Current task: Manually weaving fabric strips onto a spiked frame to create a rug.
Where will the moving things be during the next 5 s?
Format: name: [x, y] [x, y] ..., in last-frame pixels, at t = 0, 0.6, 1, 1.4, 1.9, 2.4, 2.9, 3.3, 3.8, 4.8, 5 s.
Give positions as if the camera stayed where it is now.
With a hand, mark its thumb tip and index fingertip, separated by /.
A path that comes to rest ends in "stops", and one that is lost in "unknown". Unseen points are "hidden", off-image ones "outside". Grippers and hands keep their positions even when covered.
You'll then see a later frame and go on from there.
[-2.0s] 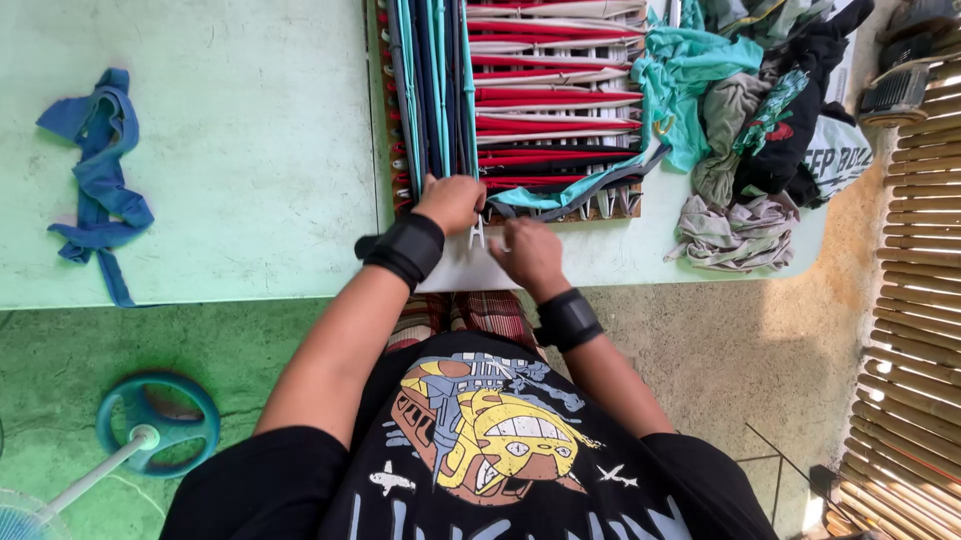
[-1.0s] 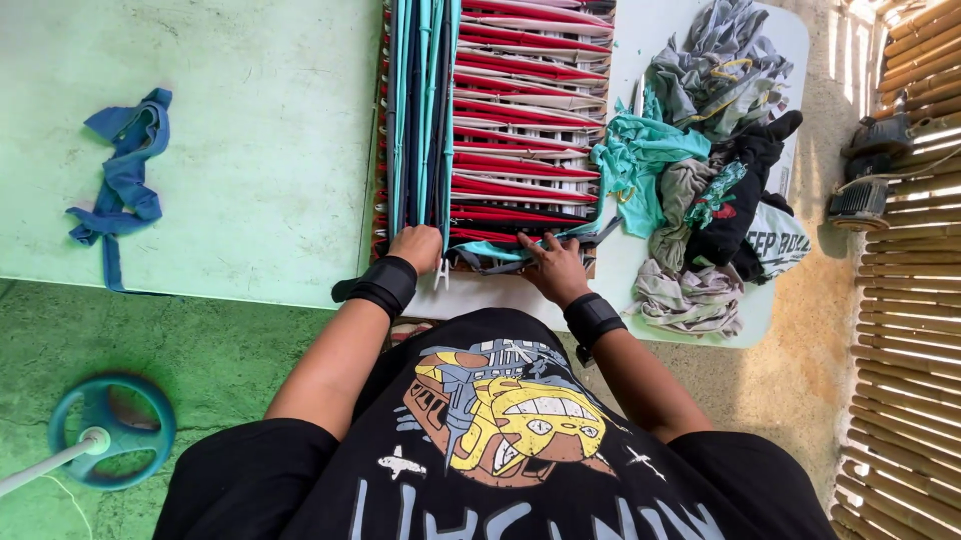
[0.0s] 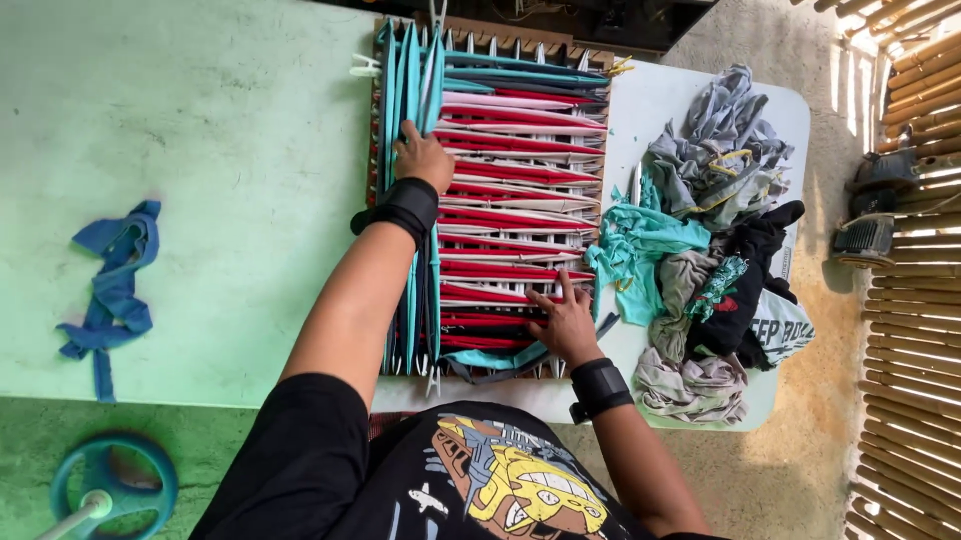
dark navy fabric strip: [508, 374] [508, 374] [524, 361] [537, 305] [455, 269] [457, 247] [477, 237] stops
turquoise fabric strip: [526, 355] [526, 355] [549, 339] [582, 256] [517, 218] [513, 166] [509, 155] [509, 155] [481, 160] [504, 157] [504, 157]
grey fabric strip with yellow edge: [728, 162] [728, 162] [728, 162] [728, 162] [728, 162] [728, 162] [728, 162] [728, 162] [728, 162] [698, 224] [682, 243]
left hand: [449, 157]/[432, 138] [460, 238]/[451, 197] [475, 323]/[472, 308] [494, 369]/[485, 336] [462, 196]/[463, 203] [474, 172]/[449, 142] [467, 252]/[462, 210] [466, 249]/[456, 210] [481, 278]/[476, 246] [493, 265]/[491, 257] [542, 281]/[545, 244]
right hand: [531, 325]/[528, 291] [552, 321]/[554, 271] [577, 309]/[603, 294] [601, 223]/[613, 225] [513, 272]/[519, 256] [472, 315]/[469, 290] [541, 293]/[556, 247] [578, 270]/[598, 238] [643, 222]/[681, 203] [667, 268]/[670, 242] [628, 276]/[625, 260]

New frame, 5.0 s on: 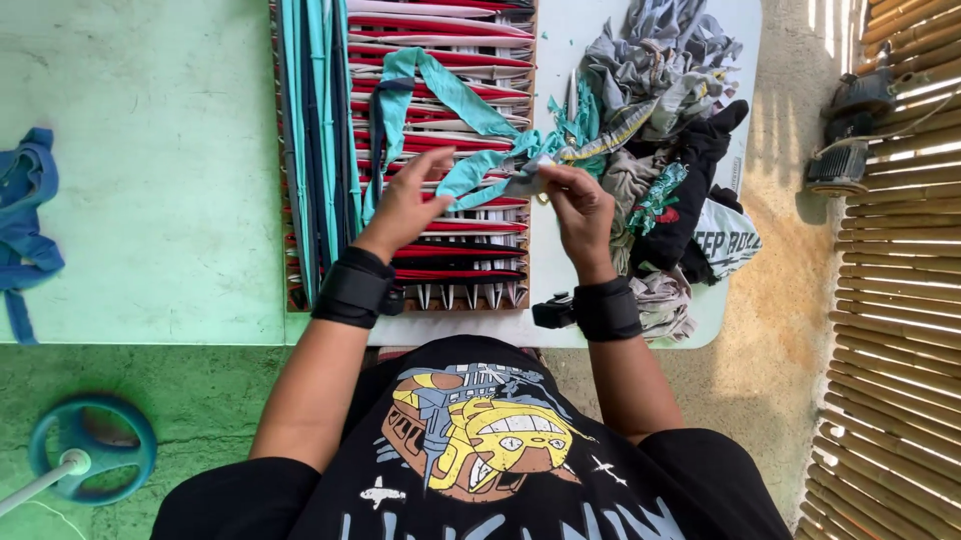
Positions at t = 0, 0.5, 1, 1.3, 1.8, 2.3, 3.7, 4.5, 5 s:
dark navy fabric strip: [375, 158] [375, 158] [375, 158] [375, 158] [367, 170] [383, 114] [465, 117] [425, 152] [421, 159]
grey fabric strip with yellow edge: [604, 141] [580, 151] [539, 154] [517, 137] [529, 120] [549, 126] [570, 143] [576, 152] [572, 177]
left hand: [453, 195]/[453, 153] [457, 181]/[455, 175] [412, 176]/[409, 164] [373, 147]/[363, 128] [394, 109]/[388, 99] [397, 36]/[395, 46] [469, 97]/[470, 82] [420, 99]/[417, 97] [439, 116]/[436, 111]
right hand: [551, 186]/[544, 166] [518, 177]/[527, 142] [422, 189]/[409, 145] [397, 163]/[379, 125] [413, 150]/[413, 143] [446, 161]/[446, 155] [480, 98]/[483, 97] [534, 180]/[537, 166] [545, 178]/[555, 175]

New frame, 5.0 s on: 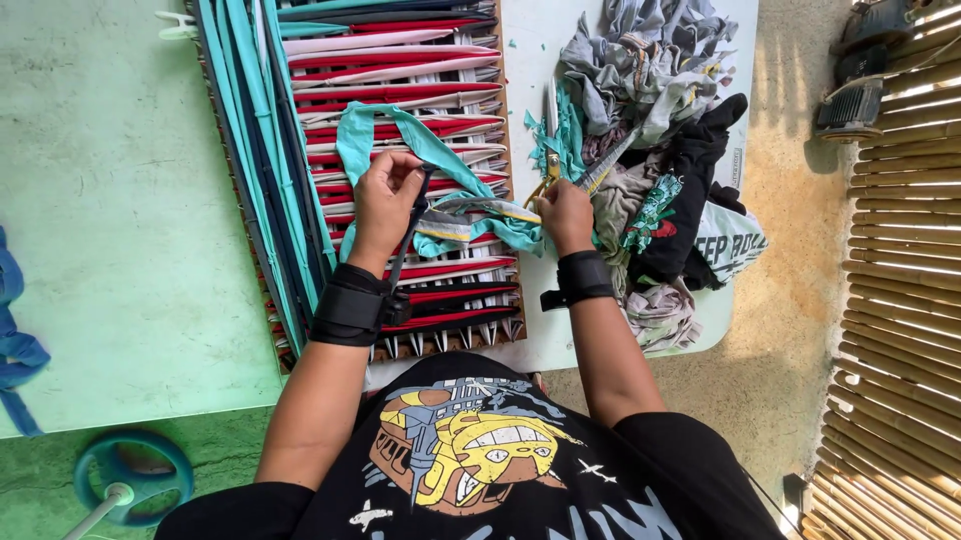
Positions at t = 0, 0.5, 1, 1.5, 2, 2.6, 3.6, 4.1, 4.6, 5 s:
dark navy fabric strip: [410, 233] [422, 264] [512, 240] [514, 264] [513, 262] [534, 232] [522, 203] [465, 248] [353, 306] [337, 344]
grey fabric strip with yellow edge: [518, 212] [518, 212] [518, 212] [518, 212] [518, 212] [518, 212] [518, 212] [518, 212] [518, 212] [551, 225]
gold-handled scissors: [551, 156] [560, 161] [559, 165] [505, 194] [507, 193] [514, 197] [518, 190] [560, 180] [563, 157] [554, 166]
left hand: [422, 172]/[419, 166] [436, 187]/[433, 184] [483, 157]/[480, 153] [479, 156]/[477, 153] [481, 159]/[481, 160] [497, 157]/[495, 157] [508, 163]/[506, 164] [435, 145]/[435, 149] [275, 170]/[272, 171] [367, 208]/[368, 209]
right hand: [541, 199]/[551, 194] [563, 197]/[572, 172] [552, 227]/[573, 178] [495, 263]/[513, 196] [498, 257]/[516, 195] [502, 253]/[521, 202] [508, 247]/[517, 208] [541, 217]/[562, 183] [562, 203]/[565, 165] [469, 261]/[462, 247]

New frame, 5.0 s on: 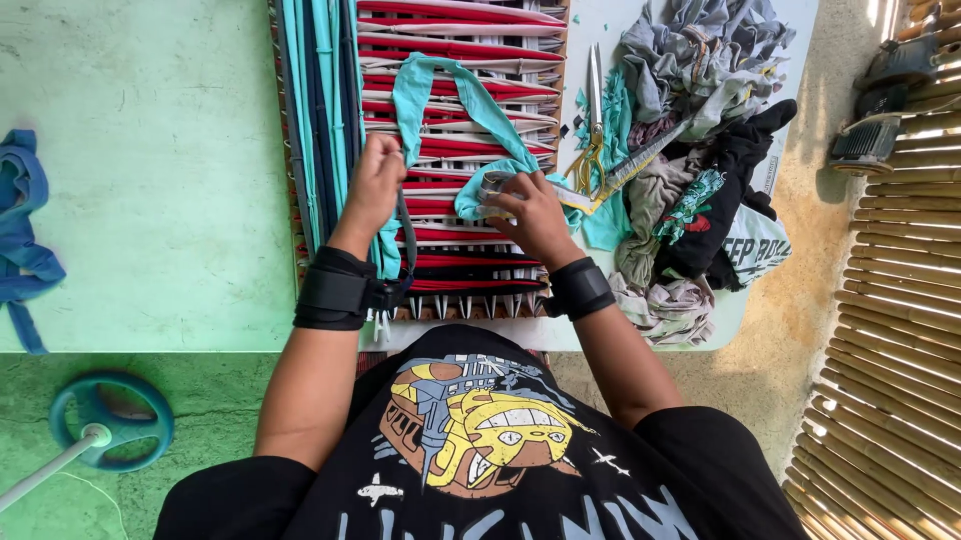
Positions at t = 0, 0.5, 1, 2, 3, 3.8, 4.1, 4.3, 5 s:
dark navy fabric strip: [408, 237] [414, 259] [415, 258] [413, 262] [419, 258] [427, 242] [414, 268] [412, 268] [421, 240]
grey fabric strip with yellow edge: [577, 199] [555, 224] [552, 248] [556, 259] [563, 248] [570, 244] [573, 245] [573, 242] [559, 232]
left hand: [398, 154]/[398, 155] [470, 195]/[454, 194] [452, 177]/[447, 180] [451, 197]/[450, 150] [475, 171]/[474, 155] [472, 175]/[467, 173] [481, 189]/[473, 184] [482, 183]/[473, 178] [461, 166]/[463, 165]
right hand: [492, 223]/[488, 207] [474, 195]/[481, 190] [467, 189]/[468, 175] [479, 186]/[478, 188] [484, 169]/[481, 168] [489, 170]/[493, 168] [492, 161]/[491, 163] [487, 162]/[483, 167] [472, 193]/[473, 187]

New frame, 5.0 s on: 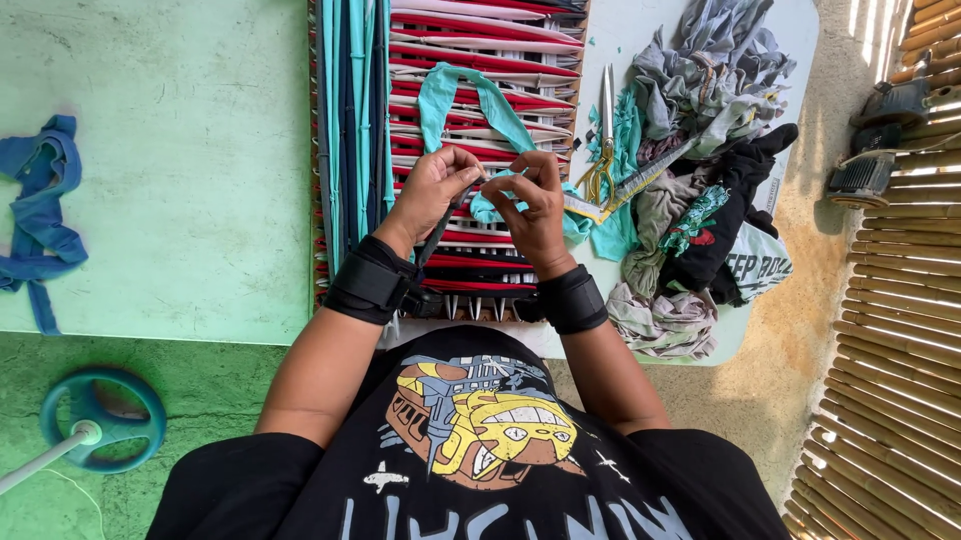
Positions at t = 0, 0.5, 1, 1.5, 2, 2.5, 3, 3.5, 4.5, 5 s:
dark navy fabric strip: [435, 237] [442, 234] [432, 246] [440, 240] [428, 253] [426, 258] [427, 255] [427, 252] [428, 246] [432, 245]
left hand: [477, 167]/[480, 168] [479, 169]/[485, 170] [492, 187]/[491, 174] [486, 192]/[489, 191] [491, 194]/[488, 191] [487, 183]/[487, 180] [488, 175]/[486, 179] [480, 180]/[484, 189] [485, 181]/[484, 184] [490, 183]/[489, 187]
right hand: [488, 193]/[489, 187] [488, 207]/[488, 198] [503, 185]/[503, 183] [496, 194]/[496, 185] [496, 186]/[503, 188] [489, 189]/[492, 179] [498, 182]/[498, 173] [496, 192]/[492, 181] [494, 190]/[500, 182] [502, 184]/[510, 179]

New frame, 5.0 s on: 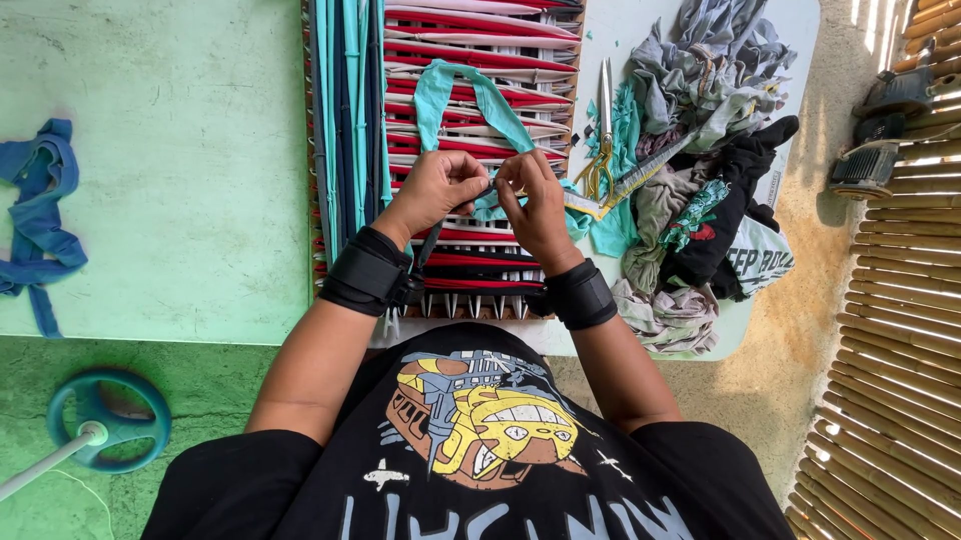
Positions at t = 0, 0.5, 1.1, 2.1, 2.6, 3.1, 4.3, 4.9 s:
dark navy fabric strip: [429, 243] [423, 254] [416, 265] [445, 247] [443, 244] [440, 247] [457, 228] [486, 282]
grey fabric strip with yellow edge: [586, 206] [581, 204] [579, 202] [585, 204] [582, 201] [591, 209] [564, 233] [562, 232]
gold-handled scissors: [605, 139] [605, 139] [605, 139] [605, 139] [605, 139] [605, 139] [597, 142] [584, 148]
left hand: [487, 180]/[487, 184] [481, 182]/[473, 176] [487, 202]/[482, 191] [483, 216]/[492, 218] [483, 215]/[479, 223] [492, 209]/[498, 215] [500, 177]/[496, 167] [531, 169]/[529, 166]
right hand: [500, 181]/[507, 175] [498, 194]/[501, 186] [490, 201]/[480, 216] [493, 216]/[513, 214] [494, 220]/[526, 226] [496, 211]/[493, 194] [581, 192]/[583, 190] [578, 190]/[594, 155]

